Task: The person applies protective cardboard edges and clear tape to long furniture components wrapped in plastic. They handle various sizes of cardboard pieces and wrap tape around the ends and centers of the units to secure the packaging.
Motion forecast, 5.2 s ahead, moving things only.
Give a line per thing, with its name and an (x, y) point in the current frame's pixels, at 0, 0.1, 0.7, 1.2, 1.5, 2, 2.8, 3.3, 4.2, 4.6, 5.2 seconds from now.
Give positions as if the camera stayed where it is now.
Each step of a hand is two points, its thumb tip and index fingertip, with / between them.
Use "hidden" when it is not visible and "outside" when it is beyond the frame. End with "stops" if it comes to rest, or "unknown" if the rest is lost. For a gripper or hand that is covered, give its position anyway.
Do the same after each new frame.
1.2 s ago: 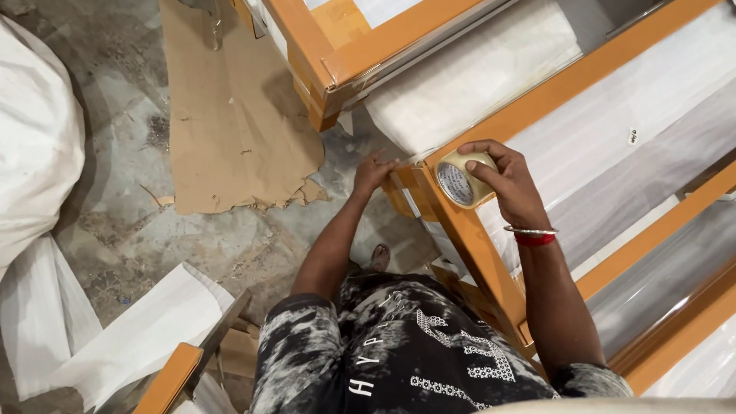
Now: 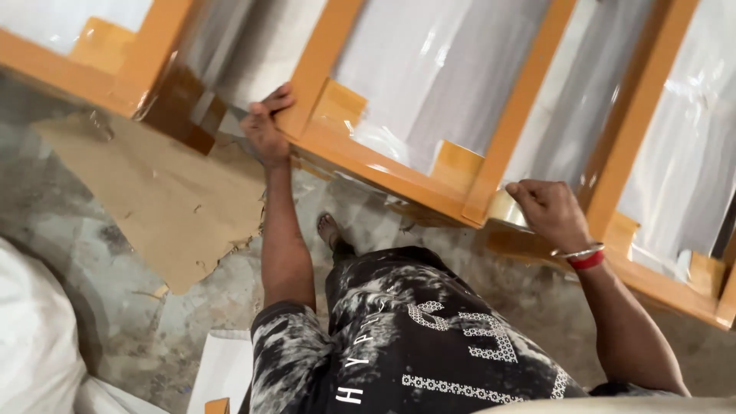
roll of clear tape: (507, 207) (488, 198) (463, 190) (434, 186) (424, 184) (424, 205) (412, 213) (434, 247) (407, 296) (536, 335) (648, 349)
left hand: (257, 105)/(288, 99) (227, 111)/(261, 103) (368, 141)/(349, 111) (413, 191)/(429, 161) (397, 192)/(413, 169) (427, 187)/(425, 186) (424, 190)/(419, 186) (377, 183)/(384, 164) (421, 279)/(419, 277) (554, 345)/(554, 344) (669, 358)/(649, 357)
right hand: (504, 186)/(503, 191) (493, 179)/(486, 189) (470, 160)/(470, 172) (433, 192)/(437, 179) (419, 187)/(422, 178) (424, 189)/(422, 181) (416, 198)/(412, 195) (429, 231)/(429, 230) (414, 298)/(421, 304) (523, 324)/(547, 351) (653, 326)/(619, 388)

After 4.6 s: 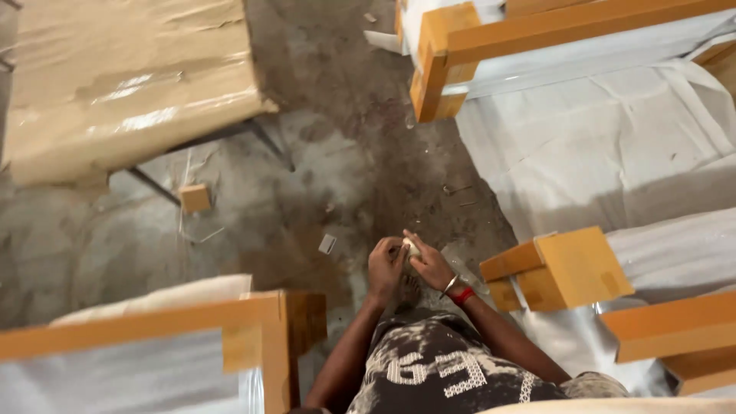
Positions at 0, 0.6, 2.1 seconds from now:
roll of clear tape: (411, 250) (347, 217) (91, 332)
left hand: (407, 243)/(403, 240) (335, 202)/(349, 209) (152, 365)/(190, 317)
right hand: (412, 258)/(405, 229) (335, 235)/(387, 203) (151, 348)/(167, 315)

